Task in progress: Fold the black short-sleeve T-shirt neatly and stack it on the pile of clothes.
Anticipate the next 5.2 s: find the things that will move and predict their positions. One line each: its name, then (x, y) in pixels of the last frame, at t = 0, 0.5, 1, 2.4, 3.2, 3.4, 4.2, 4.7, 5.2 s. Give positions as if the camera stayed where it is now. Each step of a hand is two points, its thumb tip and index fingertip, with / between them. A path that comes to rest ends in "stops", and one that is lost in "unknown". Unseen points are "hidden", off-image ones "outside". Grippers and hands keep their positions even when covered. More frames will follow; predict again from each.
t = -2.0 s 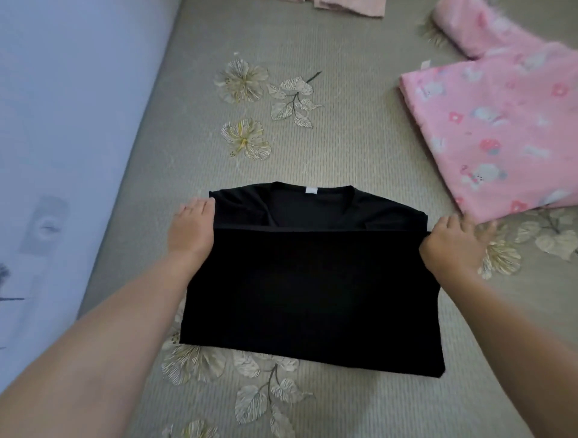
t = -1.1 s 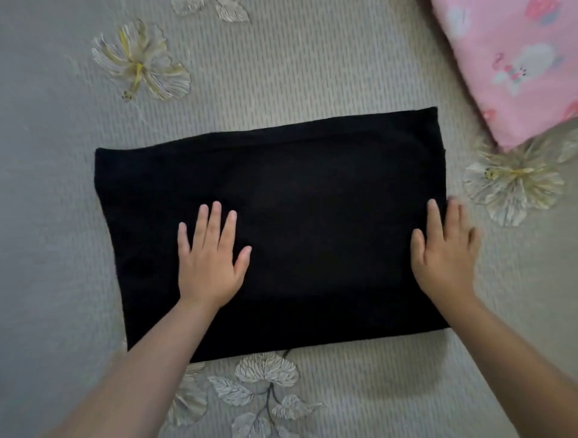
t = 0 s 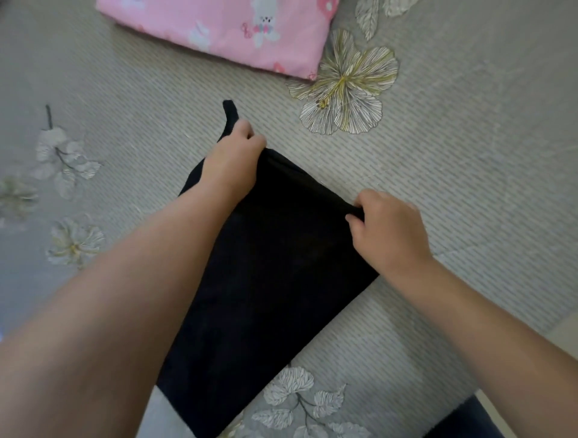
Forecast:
black short-sleeve T-shirt: (266, 271) (152, 359) (135, 359) (123, 365) (172, 367) outside hidden hidden hidden
left hand: (246, 159)/(253, 148) (113, 285)/(130, 262) (110, 352)/(116, 338) (141, 370)/(140, 337) (137, 356)/(154, 319) (228, 327)/(258, 257) unknown
right hand: (346, 206)/(354, 207) (208, 395)/(189, 419) (202, 436)/(185, 427) (193, 408)/(177, 372) (311, 326)/(276, 280) outside unknown

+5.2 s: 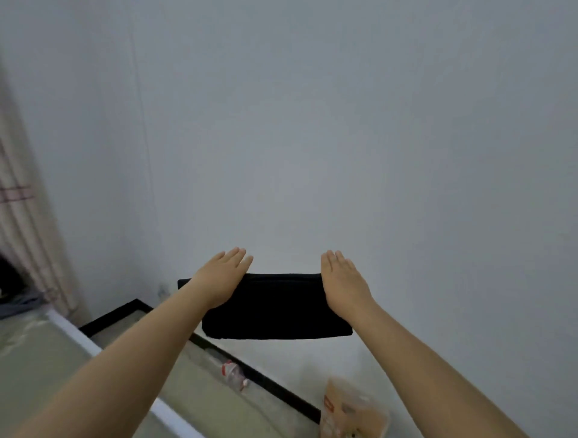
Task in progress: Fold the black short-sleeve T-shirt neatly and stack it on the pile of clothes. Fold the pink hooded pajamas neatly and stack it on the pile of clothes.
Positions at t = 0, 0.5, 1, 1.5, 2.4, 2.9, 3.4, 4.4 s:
black short-sleeve T-shirt: (275, 307) (206, 272) (83, 339) outside outside outside outside outside
left hand: (230, 269)/(252, 244) (189, 219)/(194, 204) (112, 248)/(110, 234) (4, 237)/outside outside outside outside outside
right hand: (334, 275)/(325, 245) (250, 213)/(242, 201) (175, 230)/(166, 231) (77, 221)/(60, 214) outside outside outside outside

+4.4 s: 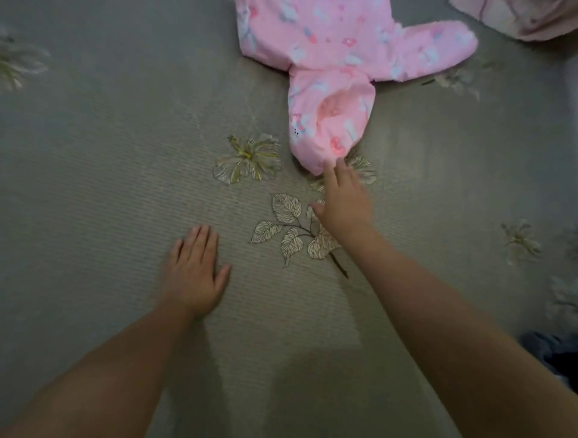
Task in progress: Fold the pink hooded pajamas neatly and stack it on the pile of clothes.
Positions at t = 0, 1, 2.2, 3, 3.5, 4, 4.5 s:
pink hooded pajama top: (330, 41) (303, 230) (259, 356) (243, 423) (218, 398) (222, 270) (195, 387)
left hand: (230, 261)/(212, 226) (259, 409)/(269, 356) outside unknown
right hand: (313, 200)/(330, 155) outside outside unknown

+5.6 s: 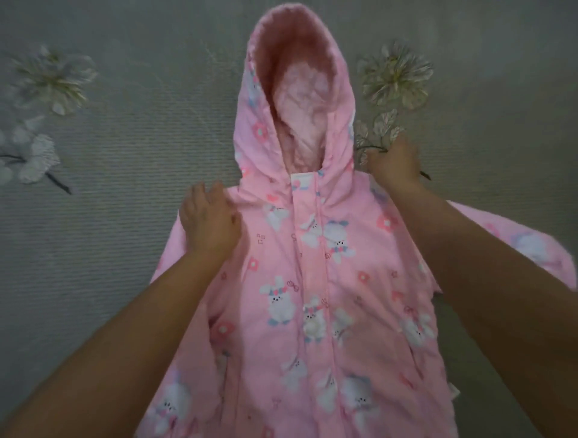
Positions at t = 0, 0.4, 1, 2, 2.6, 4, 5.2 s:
pink hooded pajama top: (312, 303) (311, 302) (335, 305) (311, 302) (305, 285) (313, 332) outside
left hand: (233, 213)/(213, 181) (178, 292)/(146, 282) (341, 254)/(328, 228) (239, 335)/(218, 305) (269, 231)/(250, 207) (284, 348)/(277, 303) outside
right hand: (372, 145)/(397, 129) (315, 265)/(321, 234) (464, 289)/(462, 275) (309, 305)/(301, 296) (359, 129)/(356, 125) (300, 244)/(304, 192) outside

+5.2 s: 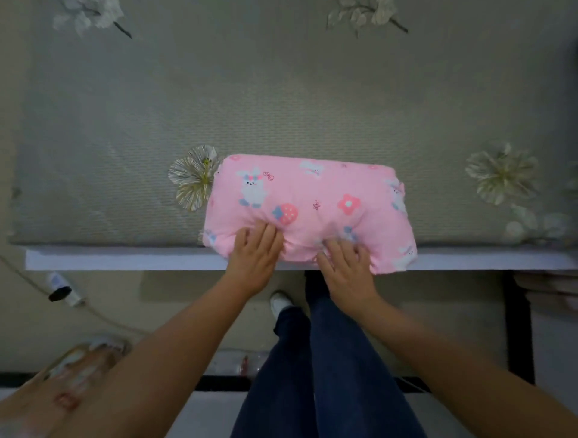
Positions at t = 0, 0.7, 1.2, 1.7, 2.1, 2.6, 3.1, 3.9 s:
pink hooded pajama top: (307, 212) (312, 157) (310, 122) (451, 12) outside outside outside outside
left hand: (266, 267)/(274, 236) (285, 228)/(278, 175) (271, 179)/(277, 139) (403, 16)/(395, 23) outside outside outside outside
right hand: (340, 263)/(325, 251) (341, 188)/(325, 182) (338, 141)/(329, 140) (455, 72)/(484, 26) outside outside outside outside

